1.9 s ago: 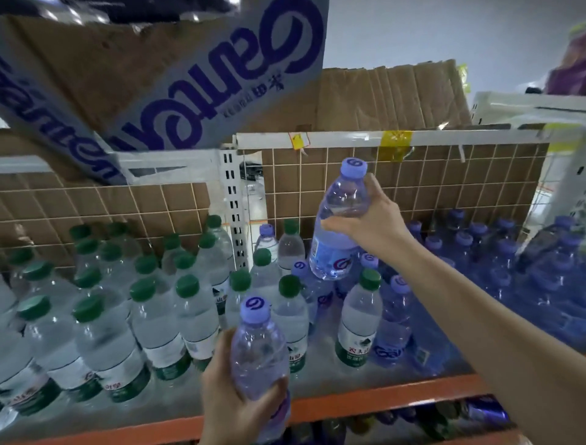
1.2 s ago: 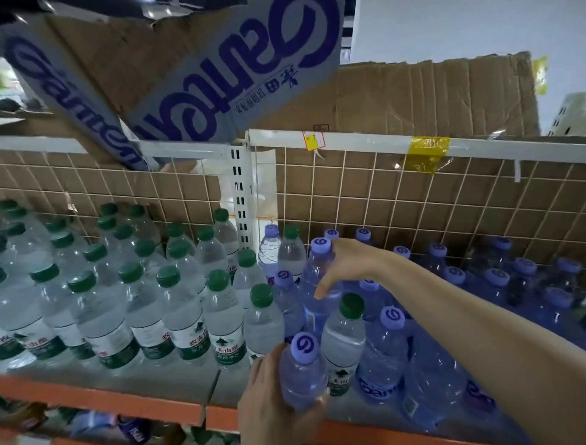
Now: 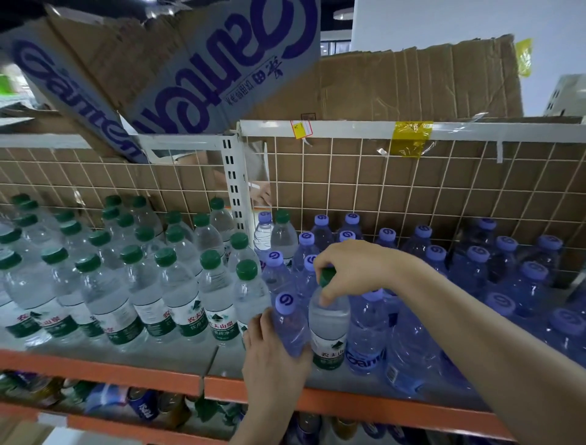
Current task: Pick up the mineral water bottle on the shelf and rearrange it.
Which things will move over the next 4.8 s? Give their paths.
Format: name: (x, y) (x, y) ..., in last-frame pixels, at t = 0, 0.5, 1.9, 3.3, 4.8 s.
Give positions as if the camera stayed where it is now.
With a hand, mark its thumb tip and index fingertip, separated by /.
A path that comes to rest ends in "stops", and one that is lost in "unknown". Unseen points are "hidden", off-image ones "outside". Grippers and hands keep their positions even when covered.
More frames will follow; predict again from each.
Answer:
purple-capped Ganten water bottle: (290, 328) (303, 320) (300, 338) stops
green-capped Nongfu Spring water bottle: (329, 321) (338, 354) (165, 385) outside outside
green-capped Nongfu Spring water bottle: (219, 298) (219, 298) (136, 343) outside outside
left hand: (311, 343)/(275, 309) (311, 337)/(289, 298) (120, 302)/(102, 307) outside outside
right hand: (319, 301)/(328, 287) (329, 329)/(325, 312) (124, 348)/(145, 331) outside outside

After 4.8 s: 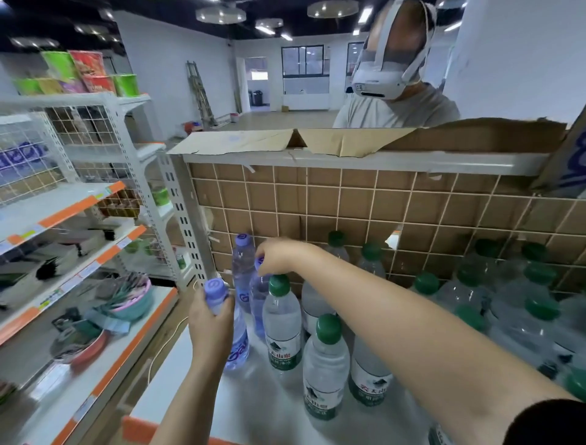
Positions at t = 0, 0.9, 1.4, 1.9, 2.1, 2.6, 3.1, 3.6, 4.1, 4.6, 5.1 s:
purple-capped Ganten water bottle: (227, 326) hidden hidden hidden outside outside outside outside outside stops
purple-capped Ganten water bottle: (261, 298) (378, 201) hidden hidden outside outside outside stops
right hand: (261, 272)/(264, 264) (401, 141)/(420, 157) unknown

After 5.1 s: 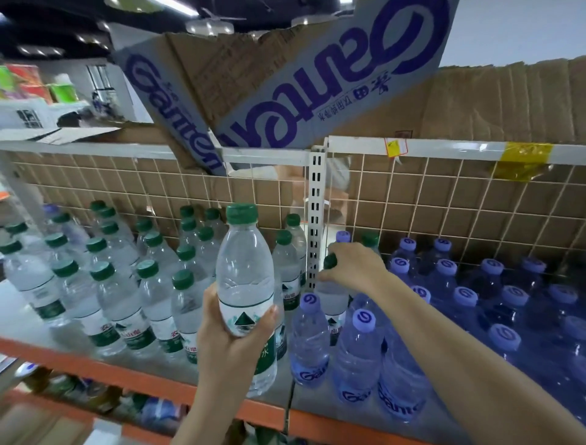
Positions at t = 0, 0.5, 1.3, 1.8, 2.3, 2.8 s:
green-capped Nongfu Spring water bottle: (246, 298) (187, 298) outside outside (45, 257) (61, 256)
green-capped Nongfu Spring water bottle: (332, 301) (242, 218) outside outside outside (17, 216)
left hand: (277, 317)/(248, 282) (192, 307)/(160, 280) outside outside (11, 253)/(8, 236) (15, 255)/(25, 238)
right hand: (314, 275)/(334, 267) (260, 156)/(283, 157) outside outside (4, 169)/(22, 169) (46, 219)/(59, 212)

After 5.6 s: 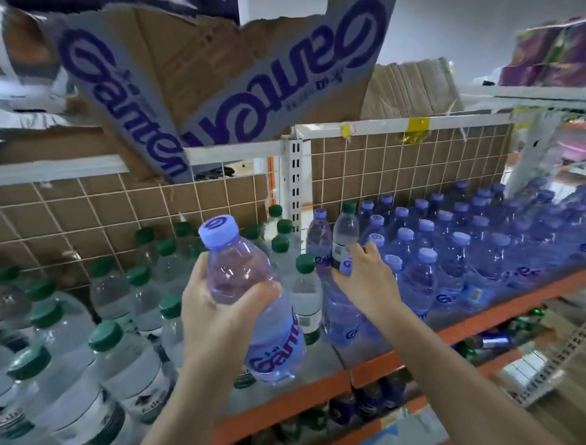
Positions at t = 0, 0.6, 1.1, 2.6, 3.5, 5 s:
purple-capped Ganten water bottle: (342, 307) (341, 249) (332, 255) (332, 244) stops
purple-capped Ganten water bottle: (254, 303) (335, 292) (352, 294) (350, 267) hidden (350, 266)
green-capped Nongfu Spring water bottle: (345, 234) (345, 234) (345, 234) (407, 175) (262, 162) hidden
left hand: (271, 291)/(257, 261) (364, 296)/(332, 256) (386, 298)/(350, 274) (367, 261)/(351, 249) (225, 252)/(207, 243) (313, 224)/(313, 222)
right hand: (331, 265)/(347, 247) (327, 227)/(345, 222) (324, 230)/(322, 230) (368, 158)/(375, 153) (244, 138)/(256, 136) (308, 194)/(310, 195)

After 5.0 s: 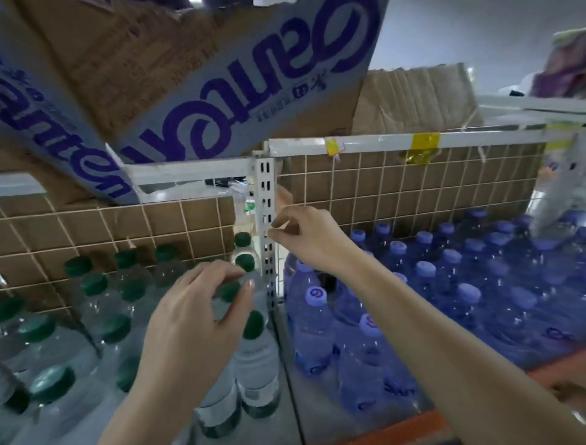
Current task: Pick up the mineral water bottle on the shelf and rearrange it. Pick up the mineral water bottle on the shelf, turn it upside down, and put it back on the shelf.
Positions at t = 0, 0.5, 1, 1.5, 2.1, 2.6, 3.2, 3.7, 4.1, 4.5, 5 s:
purple-capped Ganten water bottle: hidden (370, 249) (370, 249) (370, 249) (373, 248) (368, 250) (338, 259) (334, 261) stops
purple-capped Ganten water bottle: hidden hidden (390, 241) (390, 241) (390, 241) (390, 241) (390, 241) (390, 241) (390, 241) (377, 247) (367, 246)
left hand: (252, 284)/(253, 279) (400, 300)/(402, 293) (413, 268)/(404, 262) (351, 239)/(330, 230) (315, 247)/(302, 241) (304, 241)/(289, 244) (296, 245)/(287, 243) (294, 246)/(288, 243) (335, 240)/(329, 233) (331, 243)/(329, 236) (329, 243)/(328, 239)
right hand: (268, 231)/(273, 230) (414, 251)/(411, 257) (437, 237)/(433, 240) (397, 226)/(391, 225) (359, 240)/(355, 234) (356, 248)/(359, 239) (323, 243)/(332, 237) (318, 245)/(322, 240) (366, 222)/(374, 217) (361, 241)/(364, 234) (357, 242)/(347, 232)

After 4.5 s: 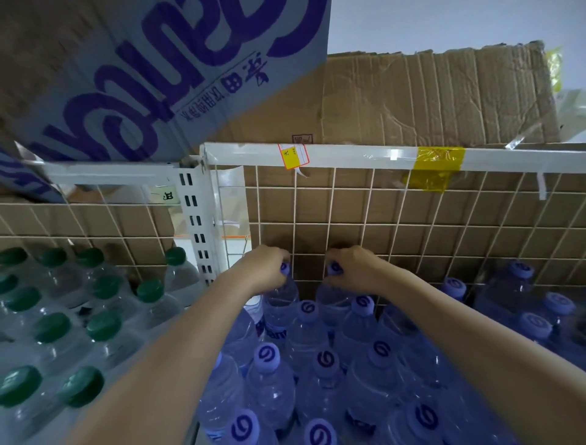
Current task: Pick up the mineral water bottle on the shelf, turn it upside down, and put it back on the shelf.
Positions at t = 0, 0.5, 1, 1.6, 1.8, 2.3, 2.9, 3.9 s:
purple-capped Ganten water bottle: (279, 301) (280, 301) hidden hidden hidden (276, 287) stops
purple-capped Ganten water bottle: (333, 296) (320, 293) (324, 297) (322, 297) (324, 300) (329, 302) stops
purple-capped Ganten water bottle: hidden hidden (358, 328) (354, 304) (356, 304) (359, 304) (363, 308) (360, 288)
purple-capped Ganten water bottle: hidden hidden hidden (398, 323) (398, 323) (397, 320) (401, 304) (403, 307)
purple-capped Ganten water bottle: hidden hidden hidden hidden hidden hidden (443, 314) (449, 303)
left hand: (284, 276)/(289, 266) (283, 275)/(288, 269) (333, 278)/(330, 262) (322, 276)/(330, 271) (324, 276)/(330, 271) (373, 279)/(370, 260) (363, 281)/(367, 270) (407, 278)/(409, 275)
right hand: (323, 281)/(331, 273) (316, 281)/(311, 265) (356, 314)/(365, 304) (347, 277)/(356, 267) (350, 282)/(357, 268) (397, 309)/(401, 296) (394, 280)/(395, 272) (448, 285)/(447, 276)

